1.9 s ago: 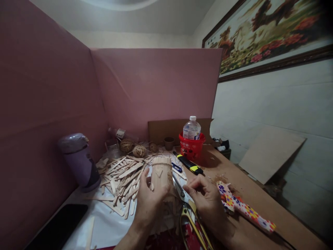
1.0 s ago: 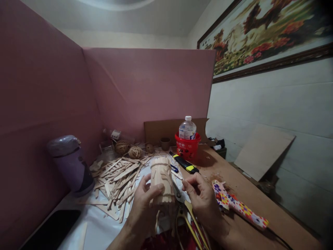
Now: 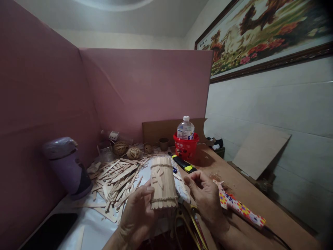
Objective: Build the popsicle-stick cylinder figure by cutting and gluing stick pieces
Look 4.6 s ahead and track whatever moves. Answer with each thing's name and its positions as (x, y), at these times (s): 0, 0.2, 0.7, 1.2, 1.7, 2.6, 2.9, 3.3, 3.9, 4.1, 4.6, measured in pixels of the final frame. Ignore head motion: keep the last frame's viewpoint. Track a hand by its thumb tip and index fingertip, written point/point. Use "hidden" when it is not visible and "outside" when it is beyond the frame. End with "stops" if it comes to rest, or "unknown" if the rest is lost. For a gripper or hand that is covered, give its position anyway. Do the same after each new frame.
popsicle-stick cylinder figure: (163, 182) (164, 183) (166, 187) (168, 189) (168, 189) (168, 188) (168, 188) (169, 189) (168, 186) (165, 184) (157, 180)
left hand: (156, 188)/(162, 171) (158, 188)/(163, 170) (167, 189)/(167, 174) (169, 190)/(170, 178) (170, 190)/(170, 177) (173, 193)/(166, 176) (174, 193)/(166, 176) (173, 192)/(166, 176) (168, 186)/(167, 177) (165, 184)/(163, 176) (159, 179)/(158, 172)
right hand: (185, 175)/(188, 183) (186, 175)/(185, 184) (186, 180)/(180, 179) (185, 196)/(173, 182) (186, 194)/(174, 181) (187, 207)/(170, 189) (186, 204)/(170, 187) (191, 193)/(176, 179) (193, 187)/(183, 175) (189, 183)/(187, 182) (189, 181)/(185, 187)

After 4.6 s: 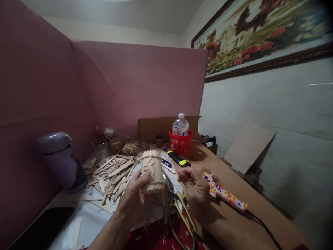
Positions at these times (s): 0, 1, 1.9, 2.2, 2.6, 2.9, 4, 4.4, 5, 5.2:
popsicle-stick cylinder figure: (152, 172) hidden (146, 175) (143, 175) stops
wooden popsicle stick: hidden hidden (151, 213) (151, 213) (151, 213) (148, 213) (166, 174) stops
right hand: (182, 172)/(178, 178) (180, 171)/(179, 176) (164, 192)/(163, 197) (165, 191)/(166, 198) (161, 205)/(157, 207) (151, 210)/(151, 210) (167, 166)/(164, 172) (163, 171)/(163, 178) (164, 172)/(165, 179) (163, 173)/(165, 181)

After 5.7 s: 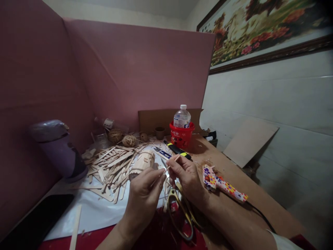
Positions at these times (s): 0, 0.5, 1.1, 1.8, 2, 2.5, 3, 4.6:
wooden popsicle stick: (171, 165) (167, 168) (170, 171) (179, 159) (174, 162) (171, 168) (173, 170) (161, 165)
left hand: (166, 177)/(169, 173) (165, 173)/(162, 182) (164, 175)/(167, 183) (158, 169)/(160, 182) (159, 171)/(156, 191) (168, 178)/(168, 184) (170, 178)/(168, 193) (162, 174)/(161, 185)
right hand: (170, 161)/(169, 167) (178, 155)/(172, 162) (178, 153)/(175, 160) (190, 146)/(186, 154) (185, 148)/(180, 155) (175, 154)/(172, 162) (183, 150)/(177, 162) (172, 155)/(173, 160)

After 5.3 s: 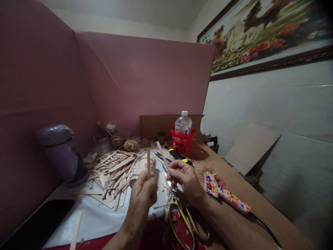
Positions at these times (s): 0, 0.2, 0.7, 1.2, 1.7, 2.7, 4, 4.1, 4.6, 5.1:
wooden popsicle stick: (149, 165) (133, 163) (140, 165) (142, 166) (146, 165) (142, 174) (162, 184) (164, 187) (162, 185) (158, 182)
wooden popsicle stick: (163, 155) (159, 165) (154, 171) (155, 173) (163, 171) (157, 173) (169, 173) stops
left hand: (157, 176)/(157, 181) (144, 165)/(149, 164) (148, 168)/(149, 177) (149, 168)/(150, 178) (152, 169)/(150, 178) (160, 173)/(160, 167) (164, 186)/(170, 175) (163, 188)/(170, 176) (161, 186)/(167, 174) (163, 183)/(168, 176)
right hand: (169, 169)/(171, 170) (167, 176)/(169, 176) (163, 180)/(167, 185) (164, 180)/(167, 189) (172, 168)/(175, 176) (170, 169)/(173, 172) (173, 166)/(168, 181) (168, 171)/(168, 181) stops

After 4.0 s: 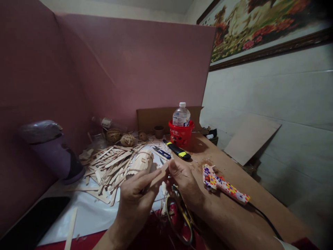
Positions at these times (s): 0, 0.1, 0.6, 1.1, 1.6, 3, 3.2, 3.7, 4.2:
wooden popsicle stick: (158, 179) (159, 182) (157, 180) (154, 177) (154, 176) (152, 176) (152, 176) (148, 177) (146, 173)
wooden popsicle stick: (164, 167) (164, 169) (162, 167) (162, 167) (162, 169) (161, 174) stops
left hand: (160, 181)/(165, 170) (158, 183)/(165, 170) (157, 181)/(162, 169) (159, 178)/(164, 170) (159, 178)/(163, 173) (161, 177)/(161, 190) (163, 176)/(162, 188) (161, 176)/(162, 183) (161, 175)/(161, 179)
right hand: (168, 161)/(164, 176) (163, 166)/(163, 176) (162, 166)/(162, 174) (160, 166)/(162, 175) (161, 167)/(162, 179) (164, 172)/(159, 171) (166, 171)/(161, 169) (163, 172)/(161, 172) (165, 171)/(163, 172)

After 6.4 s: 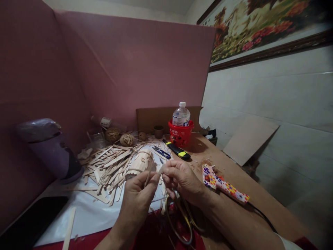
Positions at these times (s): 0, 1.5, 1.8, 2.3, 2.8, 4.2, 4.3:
wooden popsicle stick: (148, 177) (147, 171) (141, 169) (143, 169) (162, 178) (157, 187) (157, 187)
wooden popsicle stick: (161, 170) (171, 162) (169, 161) (170, 164) (180, 157) (163, 168) (163, 168)
left hand: (161, 175)/(161, 186) (163, 174)/(161, 179) (157, 173)/(156, 173) (158, 172)/(158, 173) (161, 185)/(166, 189) (157, 178)/(161, 178) (156, 177)/(161, 178)
right hand: (163, 171)/(165, 177) (168, 157)/(170, 165) (167, 161)/(166, 165) (171, 156)/(166, 166) (183, 147)/(178, 157) (162, 164)/(167, 168) (162, 165)/(167, 167)

